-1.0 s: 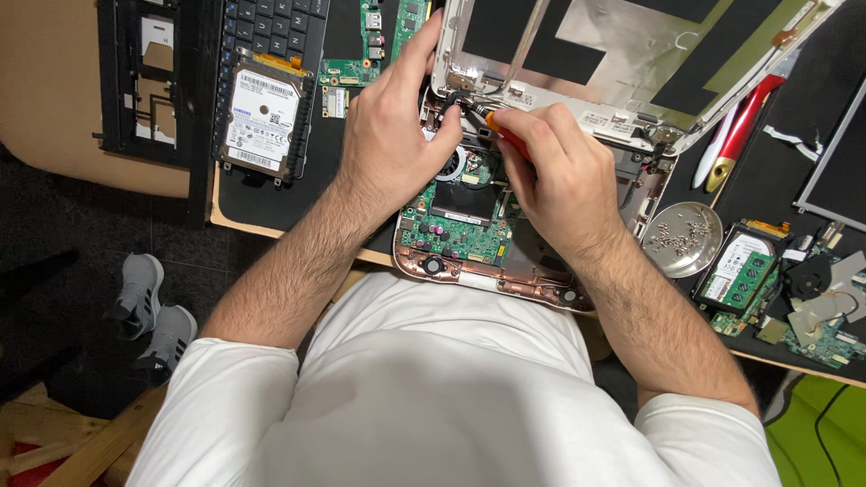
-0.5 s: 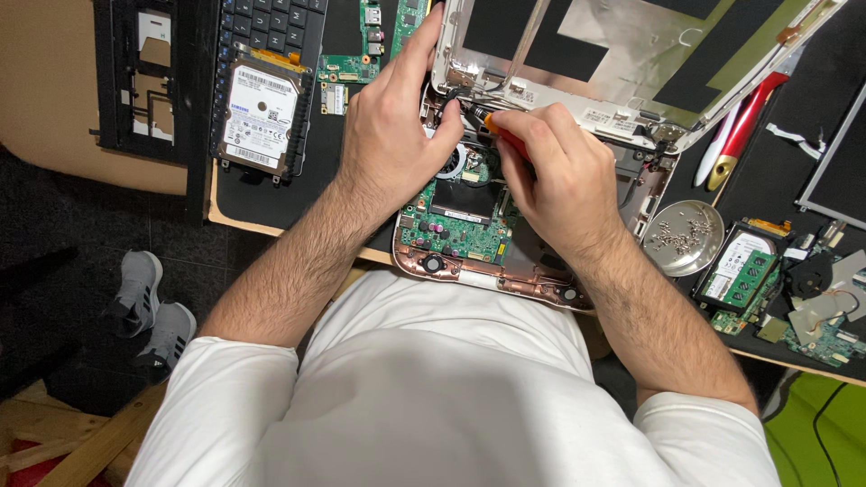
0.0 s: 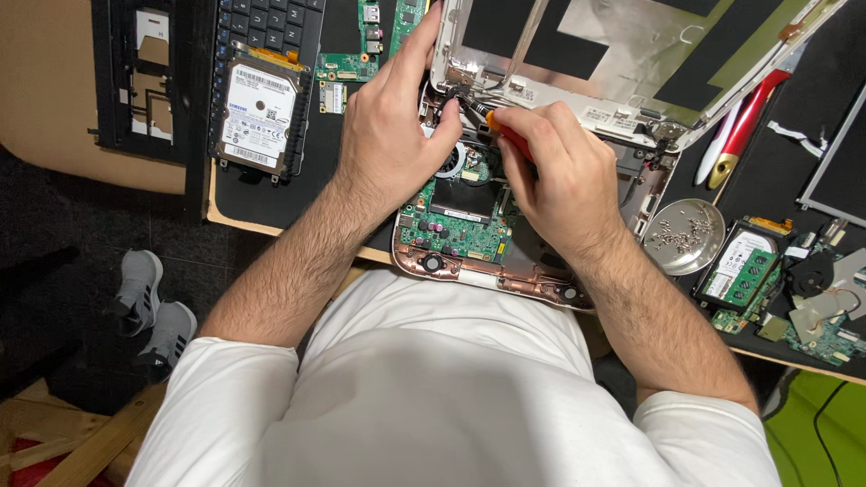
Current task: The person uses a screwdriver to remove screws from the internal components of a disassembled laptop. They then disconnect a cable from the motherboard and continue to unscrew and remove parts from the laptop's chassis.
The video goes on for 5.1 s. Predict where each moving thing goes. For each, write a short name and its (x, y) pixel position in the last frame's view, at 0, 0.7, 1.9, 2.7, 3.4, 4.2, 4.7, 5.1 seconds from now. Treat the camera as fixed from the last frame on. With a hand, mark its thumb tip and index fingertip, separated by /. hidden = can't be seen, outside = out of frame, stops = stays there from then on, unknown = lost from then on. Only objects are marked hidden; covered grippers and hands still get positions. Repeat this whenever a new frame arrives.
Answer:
orange-handled screwdriver: (507, 133) (508, 134) (501, 133) (502, 134) (506, 133) (506, 134) (508, 135) (545, 153)
left hand: (447, 105)/(436, 7) (448, 99)/(437, 10) (442, 105)/(437, 4) (440, 94)/(446, 17) (441, 97)/(446, 14) (440, 99)/(436, 9) (442, 96)/(434, 10) (436, 101)/(435, 64)
right hand: (505, 132)/(500, 114) (503, 134)/(501, 117) (498, 134)/(497, 117) (499, 131)/(497, 116) (503, 132)/(500, 115) (502, 132)/(502, 116) (505, 134)/(504, 118) (541, 144)/(534, 136)

